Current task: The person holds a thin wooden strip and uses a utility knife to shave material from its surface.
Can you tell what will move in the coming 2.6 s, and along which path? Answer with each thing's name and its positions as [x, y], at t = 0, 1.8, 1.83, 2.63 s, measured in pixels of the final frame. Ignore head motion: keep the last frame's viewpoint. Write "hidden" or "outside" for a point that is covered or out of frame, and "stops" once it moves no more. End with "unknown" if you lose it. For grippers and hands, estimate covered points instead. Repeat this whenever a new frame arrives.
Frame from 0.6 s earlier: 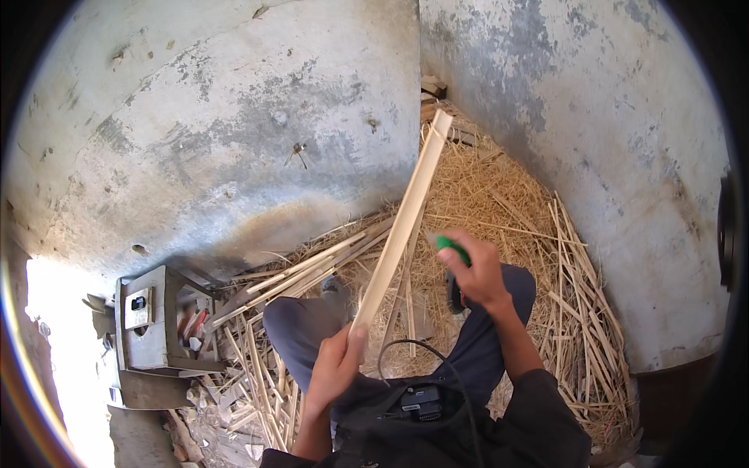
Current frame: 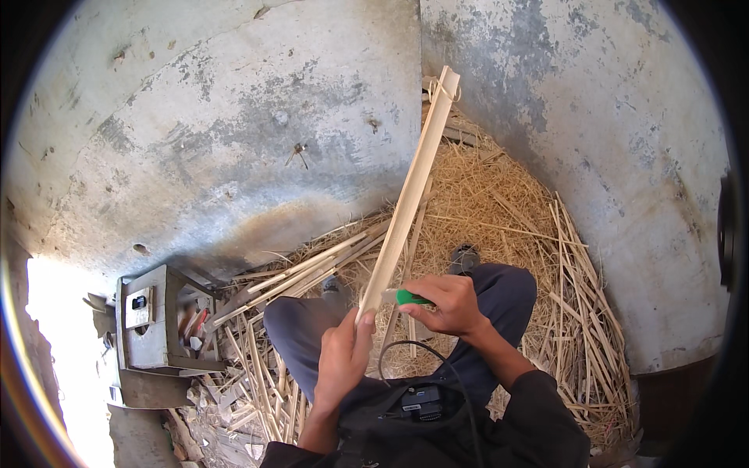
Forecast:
long pale bamboo strip: [411, 195] [401, 195] stops

